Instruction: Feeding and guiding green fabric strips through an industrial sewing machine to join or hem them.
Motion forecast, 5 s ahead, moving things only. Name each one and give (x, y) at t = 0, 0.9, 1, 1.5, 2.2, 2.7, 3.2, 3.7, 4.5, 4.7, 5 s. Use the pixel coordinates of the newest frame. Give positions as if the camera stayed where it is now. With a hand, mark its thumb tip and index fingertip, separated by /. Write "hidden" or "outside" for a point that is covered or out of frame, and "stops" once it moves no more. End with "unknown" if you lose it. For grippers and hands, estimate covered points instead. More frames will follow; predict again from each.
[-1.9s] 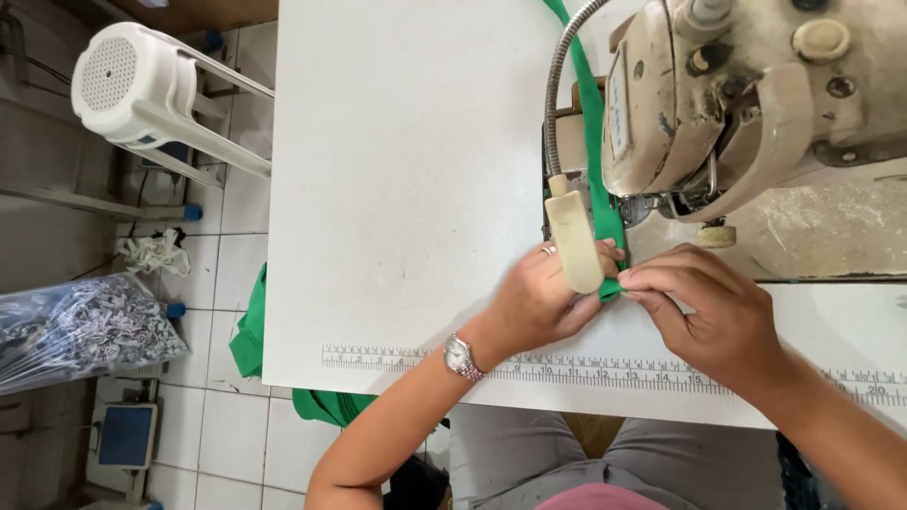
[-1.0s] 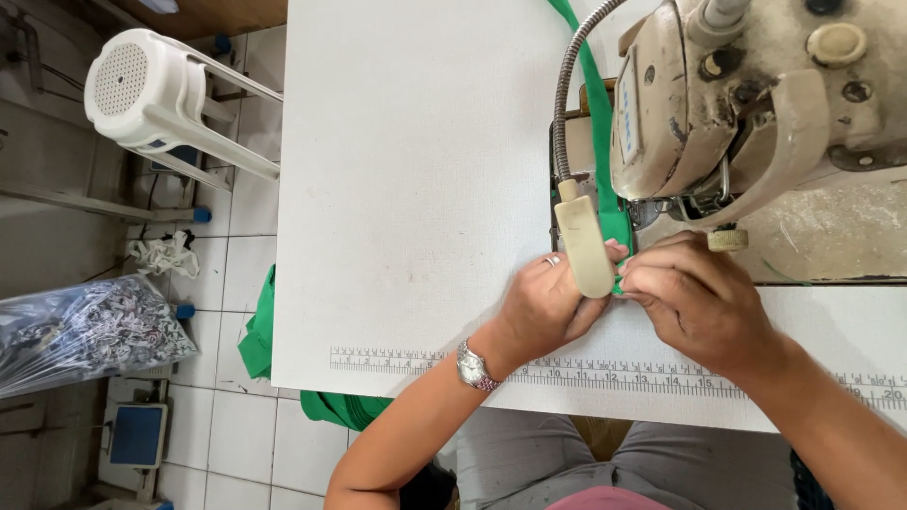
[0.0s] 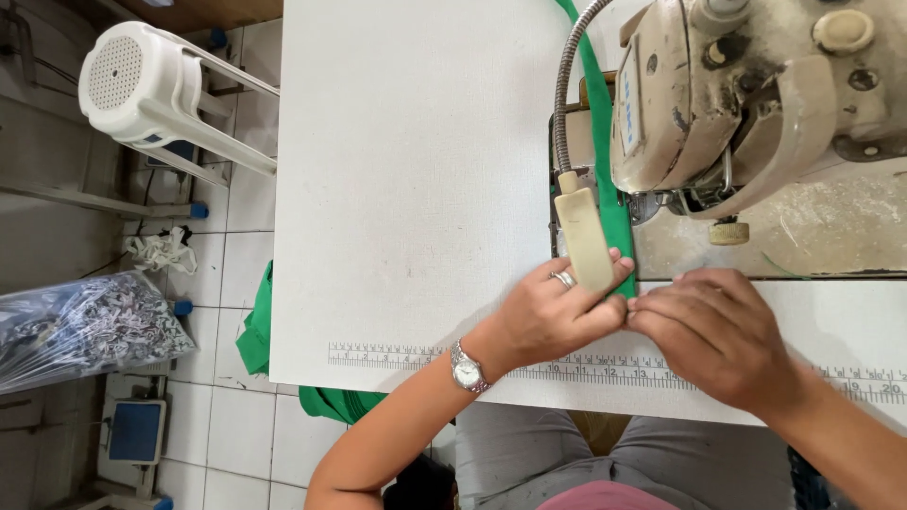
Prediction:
narrow green fabric strip: (599, 113) (598, 103) (598, 99) (589, 85) (589, 78) (595, 57) (593, 67) (594, 64) (594, 73) (591, 75) (584, 65)
left hand: (627, 306)/(613, 305) (636, 264)/(632, 236) (636, 255)/(628, 236) (641, 235)/(617, 214) (620, 258)/(630, 252) (591, 242)/(627, 232) (627, 234)/(619, 228) (621, 225)/(617, 228) (606, 250)/(621, 242) (607, 259)/(618, 238) (597, 247)/(618, 223)
right hand: (639, 320)/(633, 317) (621, 315)/(624, 320) (620, 309)/(625, 314) (634, 271)/(627, 273) (630, 269)/(632, 270) (623, 242)/(623, 247) (630, 228)/(635, 230) (643, 235)/(642, 235) (656, 252)/(636, 243) (672, 248)/(636, 234) (678, 241)/(637, 225)

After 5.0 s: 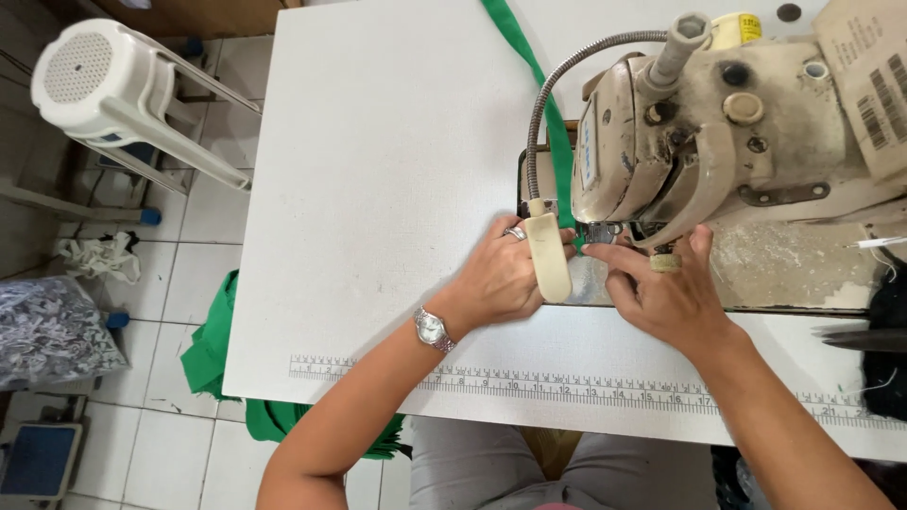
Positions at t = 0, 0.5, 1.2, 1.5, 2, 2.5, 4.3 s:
narrow green fabric strip: (551, 111) (553, 118) (546, 107) (537, 101) (533, 90) (447, 110) (480, 137)
left hand: (557, 269)/(576, 249) (555, 256)/(572, 247) (548, 246)/(551, 242) (545, 232)/(556, 220) (578, 147)/(536, 133) (435, 101)/(455, 150) (292, 372)/(275, 391)
right hand: (626, 270)/(592, 253) (620, 271)/(590, 241) (578, 296)/(587, 243) (610, 278)/(603, 232) (646, 249)/(641, 266) (647, 241)/(650, 247) (617, 250)/(606, 239)

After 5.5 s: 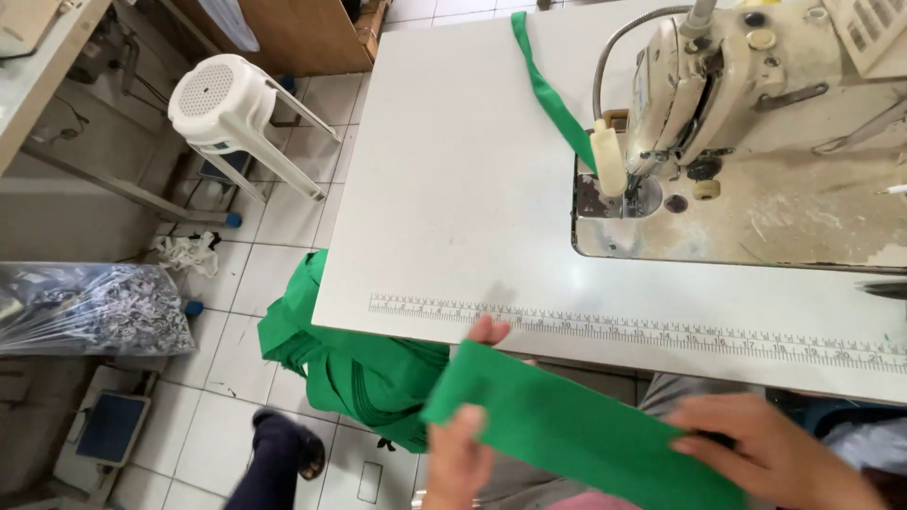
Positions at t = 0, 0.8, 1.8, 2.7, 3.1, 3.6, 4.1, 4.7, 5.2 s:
wide green fabric strip: (581, 432) (669, 367) (676, 333) (676, 335) (680, 328) (671, 329) (659, 327) (646, 320) (637, 319)
left hand: (480, 406)/(479, 325) (585, 314)/(569, 292) (597, 323)/(593, 325) (594, 331)/(586, 324) (616, 340)/(607, 343) (611, 314)/(596, 325) (598, 321)/(604, 297) (601, 292)/(613, 297) (609, 306)/(609, 297)
right hand: (679, 440)/(666, 442) (754, 410)/(751, 334) (681, 381)/(677, 365) (665, 365)/(657, 369) (657, 374)/(655, 363) (642, 357)/(668, 371) (646, 356)/(663, 351) (647, 345)/(653, 330) (655, 347)/(644, 327)

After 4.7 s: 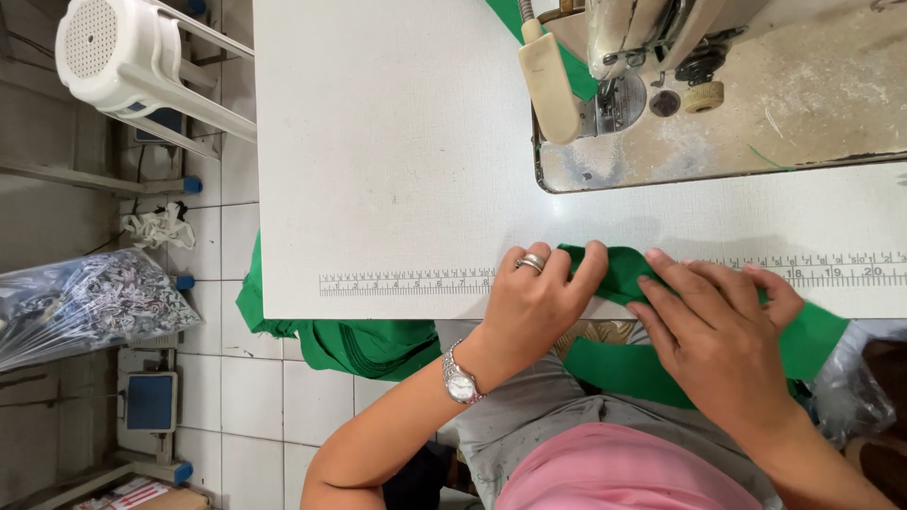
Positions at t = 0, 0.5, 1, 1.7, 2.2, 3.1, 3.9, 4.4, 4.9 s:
wide green fabric strip: (631, 275) (621, 272) (625, 277) (633, 275) (627, 284) (632, 274) (634, 273) (678, 292) (693, 296)
left hand: (572, 249)/(588, 252) (584, 264)/(585, 247) (596, 269)/(608, 242) (595, 276)/(584, 275) (590, 308)/(594, 285) (586, 246)/(582, 266) (581, 249)/(580, 260) (608, 255)/(594, 251) (614, 203)/(600, 183)
right hand: (635, 300)/(641, 283) (645, 300)/(630, 280) (642, 295)/(633, 274) (639, 306)/(642, 306) (651, 308)/(652, 314) (663, 270)/(658, 278) (656, 271)/(658, 269) (660, 262)/(672, 273) (624, 242)/(643, 196)

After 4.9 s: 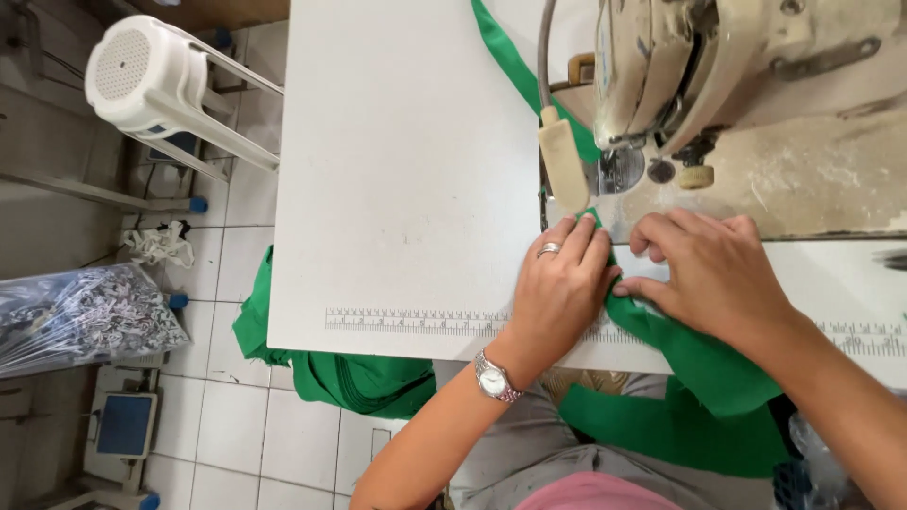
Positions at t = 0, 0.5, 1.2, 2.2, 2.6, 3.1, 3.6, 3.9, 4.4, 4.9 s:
wide green fabric strip: (687, 351) (644, 349) (648, 335) (646, 324) (652, 326) (661, 332) (658, 309) (667, 316) (559, 341) (559, 343)
left hand: (615, 259)/(602, 240) (607, 233)/(608, 202) (601, 222)/(609, 182) (599, 203)/(613, 172) (659, 327)/(598, 325) (617, 237)/(611, 212) (607, 212)/(603, 191) (677, 349)/(612, 329) (548, 353)/(528, 356) (567, 352)/(557, 346)
right hand: (623, 294)/(641, 253) (613, 268)/(614, 194) (610, 244)/(619, 181) (608, 225)/(659, 193) (607, 216)/(661, 195) (611, 216)/(661, 184) (610, 191)/(676, 189) (621, 197)/(671, 182) (589, 343)/(589, 333) (598, 367)/(582, 352)

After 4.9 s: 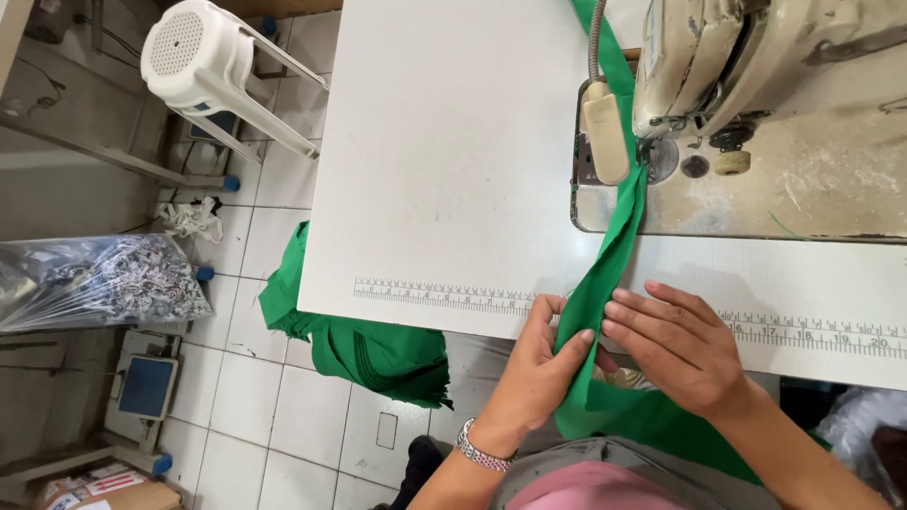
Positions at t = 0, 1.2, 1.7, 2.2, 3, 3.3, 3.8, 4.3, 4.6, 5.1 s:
wide green fabric strip: (584, 319) (573, 325) (579, 365) (583, 372) (614, 381) (610, 381) (604, 379) (605, 375) (607, 373) (623, 369)
left hand: (590, 329)/(580, 324) (554, 308)/(549, 294) (553, 316)/(561, 297) (564, 316)/(561, 292) (580, 322)/(587, 311) (571, 319)/(576, 305) (563, 314)/(565, 302) (570, 317)/(577, 308) (580, 315)/(585, 309) (601, 315)/(610, 312)
right hand: (621, 340)/(607, 325) (596, 328)/(585, 327) (574, 303)/(573, 305) (566, 301)/(586, 286) (628, 250)/(621, 232) (626, 236)/(624, 215) (611, 265)/(605, 261) (619, 260)/(610, 265) (632, 262)/(612, 258) (630, 297)/(617, 283)

